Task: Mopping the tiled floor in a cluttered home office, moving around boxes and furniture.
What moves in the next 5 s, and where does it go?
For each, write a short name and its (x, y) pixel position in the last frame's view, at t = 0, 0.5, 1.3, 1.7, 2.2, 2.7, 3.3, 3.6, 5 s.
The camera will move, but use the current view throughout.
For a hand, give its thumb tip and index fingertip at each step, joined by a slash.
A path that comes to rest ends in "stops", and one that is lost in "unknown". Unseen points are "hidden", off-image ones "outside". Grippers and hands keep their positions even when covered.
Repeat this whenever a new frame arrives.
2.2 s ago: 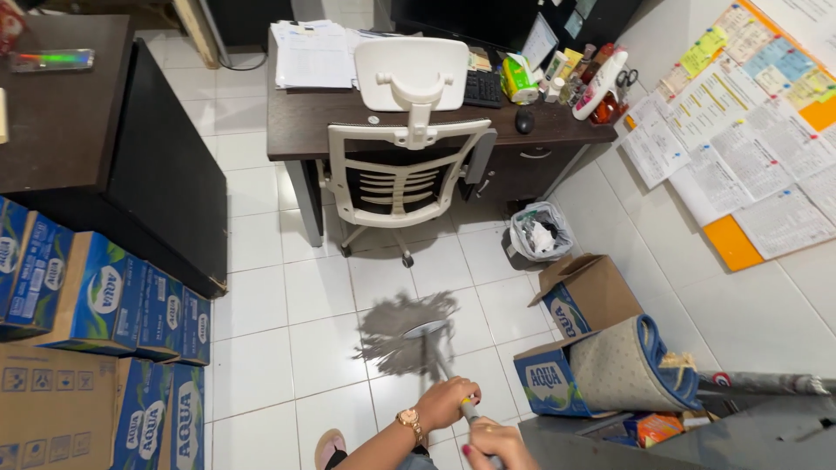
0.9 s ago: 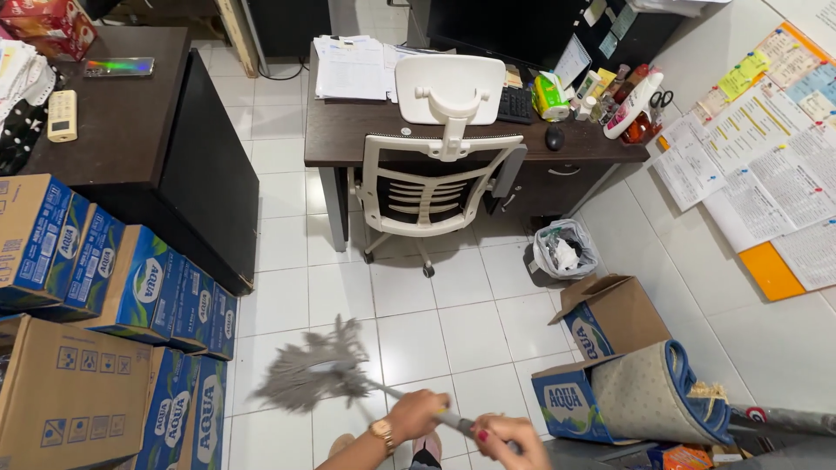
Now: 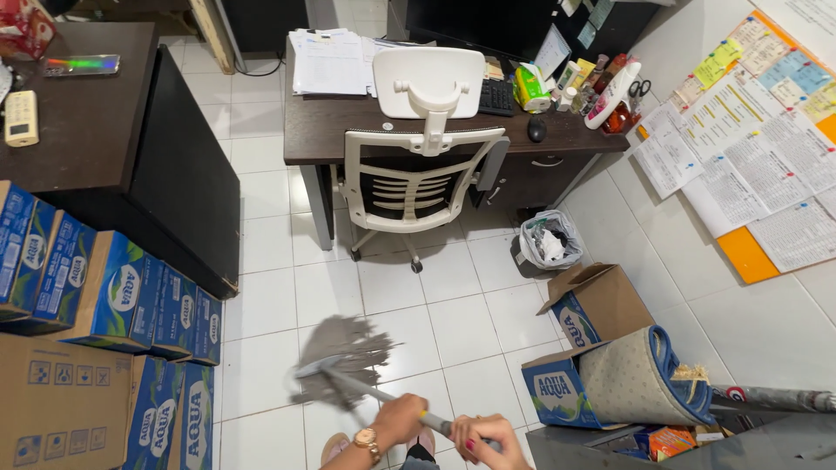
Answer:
gray string mop: (327, 368) (324, 325) (390, 315) (301, 343) (444, 324) (405, 333) (323, 336) (428, 326) (398, 331)
left hand: (411, 417)/(418, 423) (412, 379)/(407, 381) (440, 394)/(427, 398) (397, 397)/(392, 403) (495, 418)/(483, 418) (460, 415)/(452, 417) (420, 407)/(412, 403) (495, 421)/(482, 419) (482, 424)/(474, 423)
right hand: (463, 433)/(472, 461) (437, 419)/(448, 439) (442, 447)/(455, 462) (437, 431)/(448, 449) (500, 453)/outside (480, 454)/outside (458, 440)/(468, 460) (516, 464)/outside (520, 466)/outside

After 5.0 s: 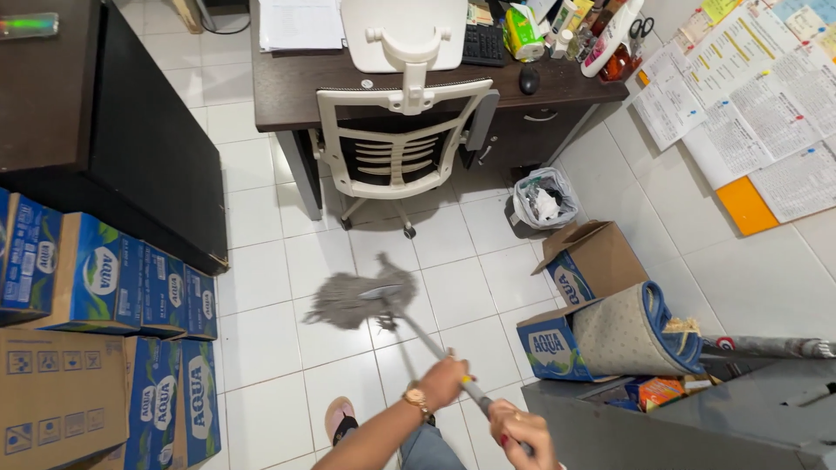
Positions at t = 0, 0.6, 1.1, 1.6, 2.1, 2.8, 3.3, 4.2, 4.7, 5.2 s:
gray string mop: (381, 296) (398, 302) (276, 300) (436, 293) (404, 294) (283, 304) (446, 294) (267, 314) (386, 315) (423, 312)
left hand: (472, 380)/(464, 380) (456, 381)/(451, 373) (392, 368)/(381, 371) (498, 387)/(477, 389) (464, 371)/(454, 381) (410, 359)/(407, 362) (484, 373)/(476, 375) (393, 371)/(384, 370) (478, 381)/(469, 380) (476, 371)/(464, 376)
right hand: (500, 425)/(508, 447) (476, 422)/(483, 441) (399, 400)/(410, 416) (487, 427)/(498, 444) (472, 403)/(479, 426) (447, 386)/(446, 406) (473, 417)/(473, 430) (426, 399)/(426, 419) (506, 414)/(510, 436) (469, 418)/(492, 433)

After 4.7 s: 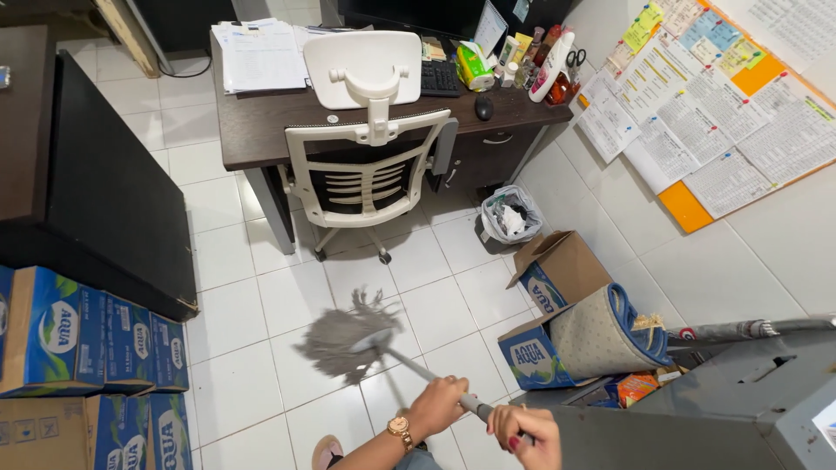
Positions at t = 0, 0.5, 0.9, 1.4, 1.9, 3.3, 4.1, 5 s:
gray string mop: (375, 343) (411, 336) (267, 374) (292, 357) (453, 316) (417, 303) (314, 338) (402, 323)
left hand: (470, 399)/(460, 400) (467, 389)/(455, 397) (398, 394)/(393, 392) (416, 406)/(409, 401) (469, 409)/(466, 411) (477, 402)/(470, 399) (434, 381)/(426, 386) (482, 413)/(478, 408)
right hand: (502, 425)/(508, 447) (467, 434)/(490, 446) (437, 387)/(451, 404) (452, 407)/(451, 424) (439, 460)/outside (477, 434)/(479, 449) (471, 412)/(478, 432) (507, 438)/outside

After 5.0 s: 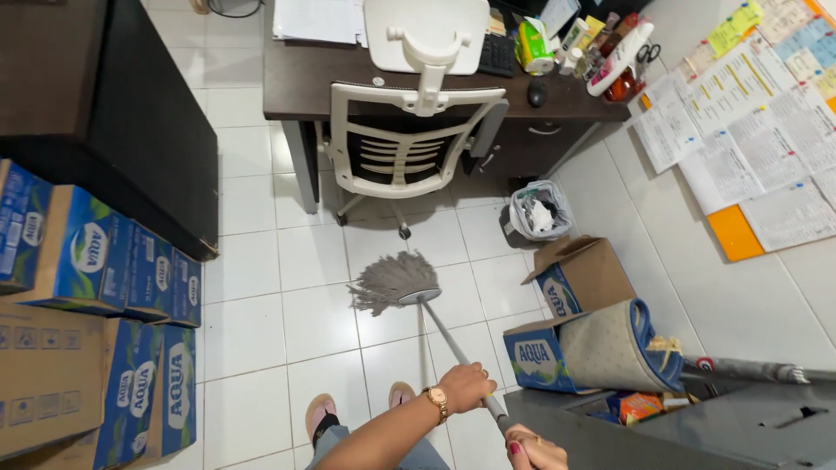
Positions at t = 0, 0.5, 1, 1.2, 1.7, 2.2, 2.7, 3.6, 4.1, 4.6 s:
gray string mop: (419, 299) (344, 309) (284, 290) (335, 278) (470, 309) (356, 299) (254, 330) (515, 280) (446, 300) (267, 365)
left hand: (483, 401)/(480, 395) (448, 376)/(441, 382) (376, 360)/(377, 362) (415, 378)/(414, 378) (479, 423)/(470, 418) (420, 389)/(412, 398) (375, 394)/(378, 398) (534, 397)/(538, 398) (511, 401)/(512, 408) (402, 409)/(398, 414)
right hand: (514, 432)/(511, 469) (498, 404)/(501, 432) (410, 393)/(426, 418) (449, 417)/(453, 440) (461, 452)/outside (413, 444)/(429, 469) (420, 404)/(435, 436) (579, 439)/(572, 450) (586, 431)/outside (453, 408)/(477, 439)

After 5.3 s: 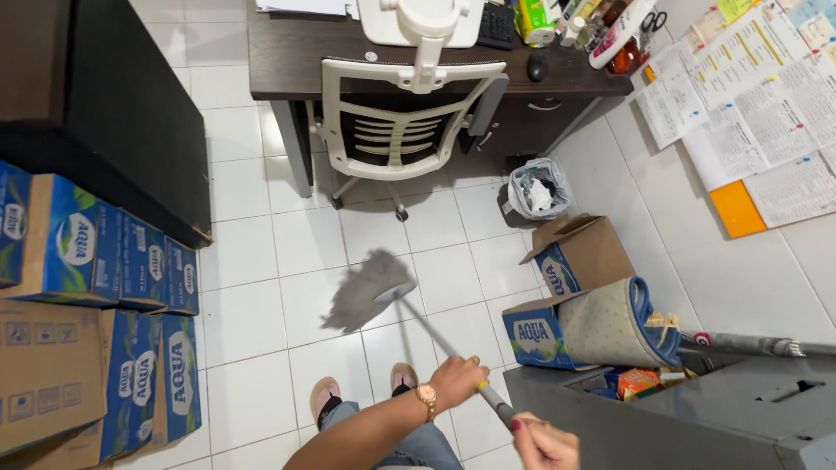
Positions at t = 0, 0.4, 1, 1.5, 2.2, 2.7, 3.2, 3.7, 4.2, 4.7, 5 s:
gray string mop: (396, 294) (409, 257) (255, 306) (418, 256) (333, 265) (251, 271) (421, 265) (381, 275) (248, 293) (435, 270) (480, 271)
left hand: (476, 382)/(475, 385) (470, 361)/(464, 359) (380, 366)/(382, 365) (475, 366)/(470, 368) (417, 364)/(420, 368) (367, 352)/(373, 351) (467, 365)/(459, 366) (438, 359)/(434, 359) (369, 342)/(367, 351) (486, 358)/(502, 360) (489, 362)/(495, 365)
right hand: (515, 418)/(520, 451) (488, 404)/(507, 431) (428, 377)/(440, 403) (495, 401)/(497, 436) (448, 402)/(461, 431) (417, 377)/(427, 407) (464, 410)/(478, 442) (450, 399)/(468, 422) (393, 361)/(398, 380) (534, 380)/(517, 401) (514, 389)/(515, 412)

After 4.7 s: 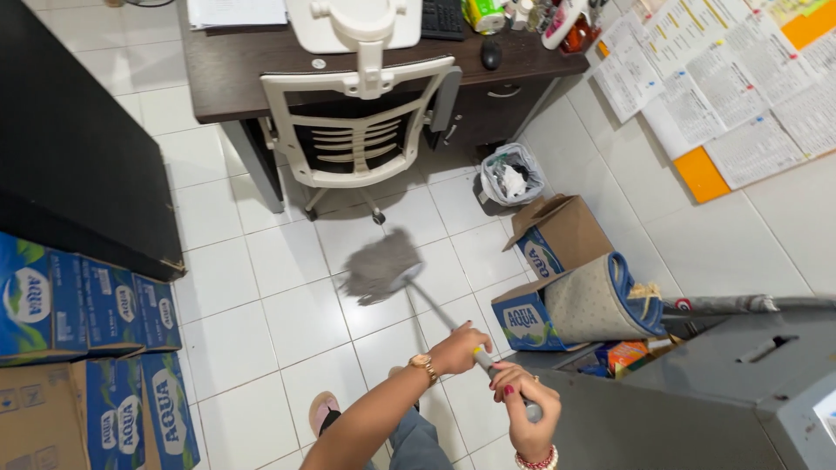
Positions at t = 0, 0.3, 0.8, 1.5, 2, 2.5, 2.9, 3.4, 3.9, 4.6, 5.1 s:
gray string mop: (405, 277) (451, 271) (277, 304) (394, 271) (455, 195) (464, 229) (478, 196) (484, 257) (463, 296) (519, 375) outside
left hand: (470, 355)/(487, 354) (474, 359)/(480, 361) (395, 358)/(397, 359) (481, 351)/(496, 360) (482, 297)/(487, 296) (448, 339)/(459, 341) (446, 302)/(452, 303) (454, 404)/(454, 408) (421, 427)/(420, 428) outside outside
right hand: (507, 380)/(494, 403) (491, 391)/(495, 413) (455, 367)/(452, 391) (570, 356)/(562, 383) (545, 315)/(531, 324) unknown

